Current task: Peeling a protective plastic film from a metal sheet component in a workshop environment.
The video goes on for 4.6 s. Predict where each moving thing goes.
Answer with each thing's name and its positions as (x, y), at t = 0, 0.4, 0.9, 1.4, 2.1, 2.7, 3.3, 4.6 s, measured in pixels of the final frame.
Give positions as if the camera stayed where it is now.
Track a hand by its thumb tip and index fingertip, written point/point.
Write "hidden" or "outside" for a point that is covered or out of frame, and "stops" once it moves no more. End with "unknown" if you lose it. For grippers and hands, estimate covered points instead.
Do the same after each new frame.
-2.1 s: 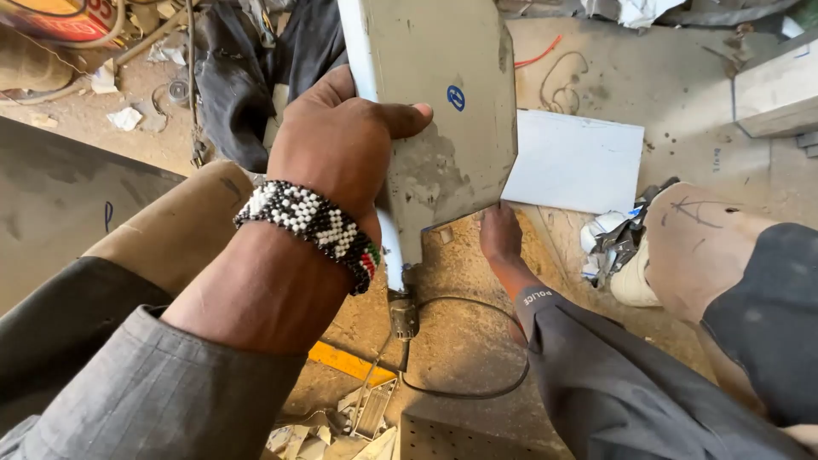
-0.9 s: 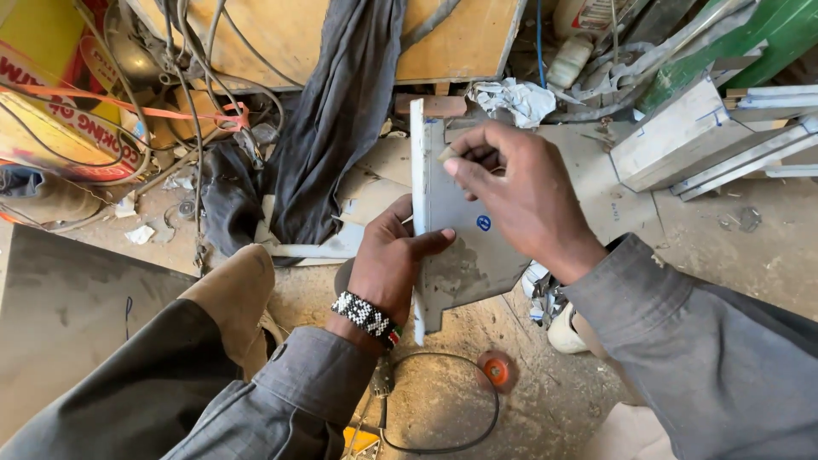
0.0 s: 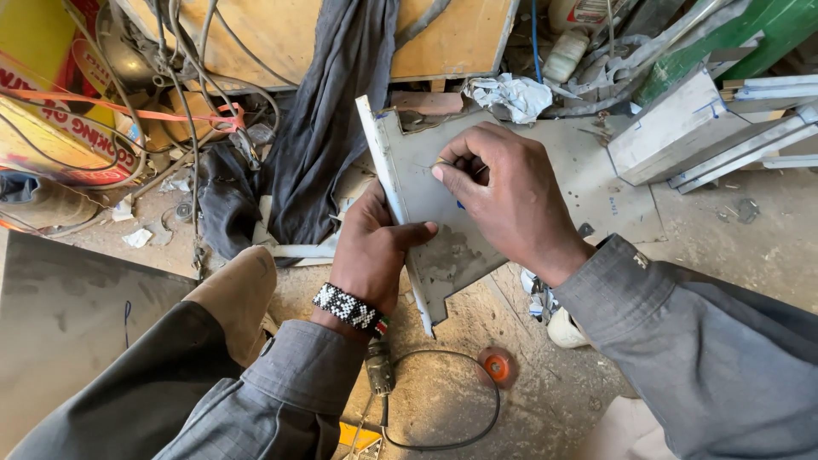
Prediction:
flanged metal plate with blue circled mark: (441, 211) (441, 200) (417, 184) (396, 166) (401, 163) (411, 179) (420, 185) (418, 170)
left hand: (441, 231)/(429, 176) (432, 226)/(417, 165) (406, 195)/(381, 162) (381, 170)/(355, 151) (386, 170)/(362, 157) (396, 190)/(373, 152) (415, 187)/(395, 171) (430, 228)/(419, 223)
right hand: (435, 170)/(446, 169) (473, 131)/(482, 130) (504, 144)/(499, 140) (469, 195)/(461, 196) (487, 133)/(490, 129) (489, 131)/(490, 128) (473, 141)/(473, 123) (448, 121)/(451, 113)

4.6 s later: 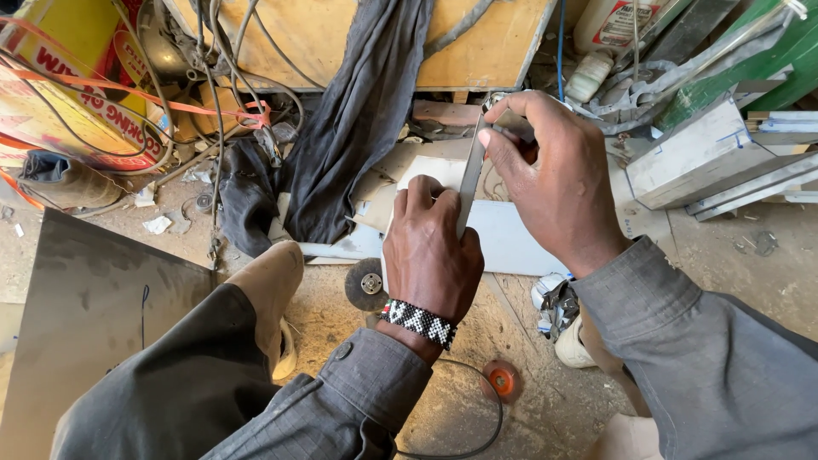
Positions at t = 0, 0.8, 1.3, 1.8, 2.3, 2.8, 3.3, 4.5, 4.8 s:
flanged metal plate with blue circled mark: (450, 179) (437, 177) (426, 174) (418, 175) (391, 190) (435, 169) (450, 196) (472, 233) (456, 206)
small metal scraper blade: (509, 121) (515, 133) (517, 133) (526, 133) (539, 133) (528, 133) (478, 144) (511, 126) (514, 130)
left hand: (456, 236)/(447, 230) (459, 238)/(451, 231) (448, 234)/(449, 226) (445, 234)/(452, 221) (441, 227)/(451, 212) (447, 226)/(439, 224) (452, 224)/(438, 231) (477, 200)/(479, 209) (471, 213)/(441, 233)
right hand: (487, 133)/(490, 125) (488, 133)/(492, 141) (489, 136)/(495, 136) (503, 132)/(501, 137) (516, 136)/(508, 146) (508, 139)/(507, 126) (492, 137)/(489, 139) (487, 134)/(489, 133) (493, 134)/(491, 143)

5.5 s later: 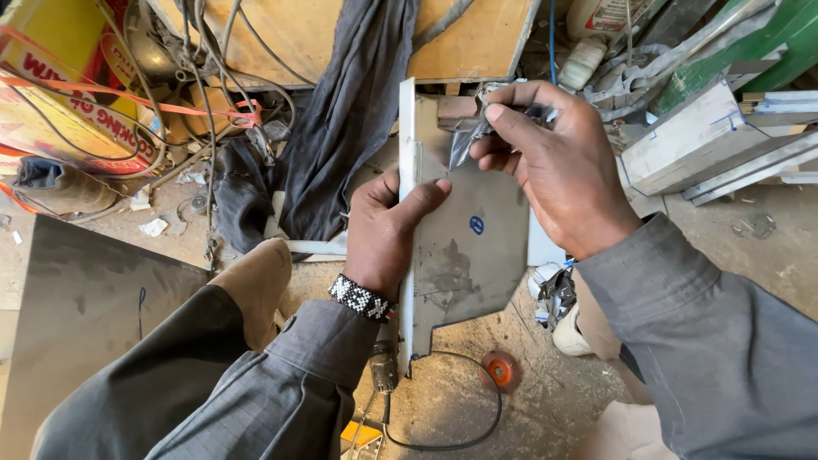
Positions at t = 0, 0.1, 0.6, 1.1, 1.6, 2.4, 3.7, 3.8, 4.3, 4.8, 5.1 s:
flanged metal plate with blue circled mark: (460, 230) (459, 228) (441, 210) (400, 180) (354, 150) (312, 138) (324, 142) (337, 142) stops
long strip of peeled film: (468, 134) (470, 132) (521, 118) (575, 112) (510, 169) (485, 243) (453, 201) (465, 179) (452, 186) (428, 390) (428, 390)
left hand: (446, 187)/(437, 197) (444, 186)/(437, 193) (415, 175)/(410, 185) (353, 151)/(354, 139) (311, 129)/(300, 127) (253, 110)/(236, 124) (266, 123)/(251, 133) (279, 125)/(263, 120) (283, 121)/(267, 126) stops
right hand: (491, 109)/(490, 107) (497, 93)/(487, 126) (558, 90)/(565, 100) (695, 26)/(701, 29) (493, 143)/(487, 130) (468, 228)/(495, 278) (441, 179)/(454, 188) (446, 183)/(441, 169) (422, 204)/(440, 184) (444, 176)/(440, 159) (451, 179)/(449, 167)

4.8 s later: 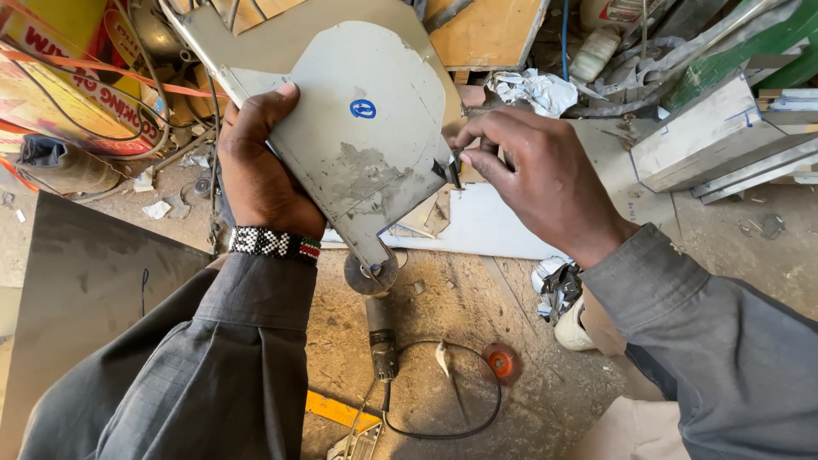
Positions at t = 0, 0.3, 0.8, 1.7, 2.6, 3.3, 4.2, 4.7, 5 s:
flanged metal plate with blue circled mark: (349, 118) (352, 120) (360, 120) (376, 122) (363, 130) (359, 124) (334, 114) (359, 114) (344, 115)
crumpled scrap of peeled film: (446, 170) (453, 173) (462, 180) (479, 176) (462, 183) (459, 181) (452, 162) (450, 177) (451, 178)
left hand: (290, 97)/(277, 102) (292, 101)/(280, 105) (297, 99)/(281, 107) (316, 101)/(300, 109) (306, 107)/(290, 113) (300, 101)/(285, 111) (269, 96)/(269, 104) (297, 94)/(295, 97) (280, 97)/(279, 103)
right hand: (460, 162)/(457, 144) (467, 165)/(466, 152) (488, 116)/(493, 119) (516, 100)/(510, 119) (467, 160)/(465, 129) (464, 160)/(463, 140) (477, 153)/(477, 138) (463, 146)/(473, 145) (505, 126)/(509, 124)

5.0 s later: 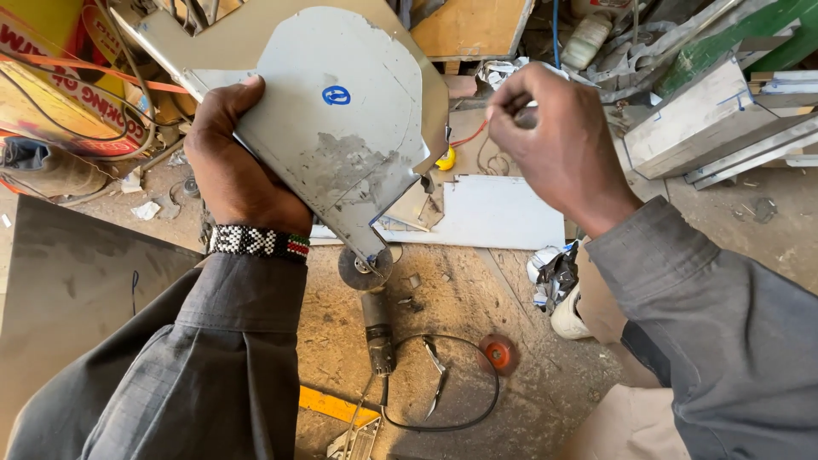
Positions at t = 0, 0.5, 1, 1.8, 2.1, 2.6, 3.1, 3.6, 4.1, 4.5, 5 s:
flanged metal plate with blue circled mark: (326, 106) (347, 110) (347, 103) (333, 106) (332, 119) (334, 144) (304, 149) (316, 113) stops
crumpled scrap of peeled film: (439, 169) (441, 171) (442, 165) (411, 188) (460, 273) (445, 230) (466, 273) (441, 213) (393, 296) stops
left hand: (257, 89)/(258, 95) (283, 90)/(270, 93) (281, 86)/(272, 91) (271, 86)/(257, 98) (270, 88)/(264, 93) (294, 110)/(272, 118) (225, 87)/(193, 93) (257, 78)/(236, 83) (252, 82)/(225, 93) (259, 88)/(234, 98) (258, 87)/(233, 86)
right hand: (493, 114)/(496, 112) (490, 120)/(495, 129) (440, 148)/(449, 152) (422, 207)/(424, 203) (435, 268)/(438, 258) (380, 239)/(378, 214) (429, 277)/(437, 288) (394, 253)/(389, 215) (388, 241)/(393, 220) (398, 212)/(405, 221) (400, 209)/(407, 222)

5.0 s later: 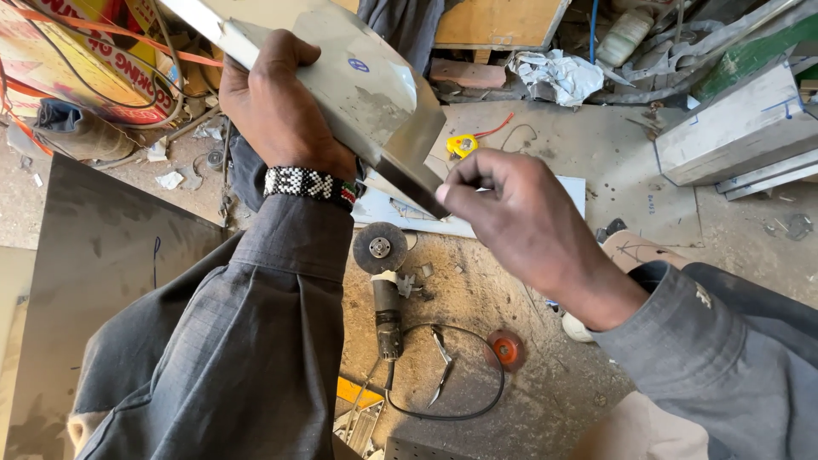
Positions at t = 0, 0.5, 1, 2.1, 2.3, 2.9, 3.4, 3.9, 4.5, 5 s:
flanged metal plate with blue circled mark: (351, 87) (344, 85) (351, 110) (435, 190) (435, 193) (514, 187) (531, 192) (502, 180) stops
plain grey flanged metal plate: (428, 184) (428, 184) (428, 184) (428, 184) (428, 184) (428, 184) (428, 184) (431, 157) (434, 133) (413, 29)
left hand: (303, 55)/(278, 53) (292, 55)/(266, 62) (310, 73)/(285, 84) (441, 139)/(434, 128) (456, 162)/(450, 142) (351, 94)/(357, 95) (382, 192)/(391, 187) (402, 204)/(410, 201) (425, 145)/(423, 142) (444, 23)/(420, 18)
right hand: (436, 191)/(441, 206) (441, 197)/(439, 193) (492, 160)/(491, 179) (543, 157)/(542, 135) (519, 172)/(520, 124) (550, 156)/(549, 153) (562, 193)/(572, 191) (481, 255)/(483, 260) (478, 294)/(482, 291) (520, 57)/(513, 54)

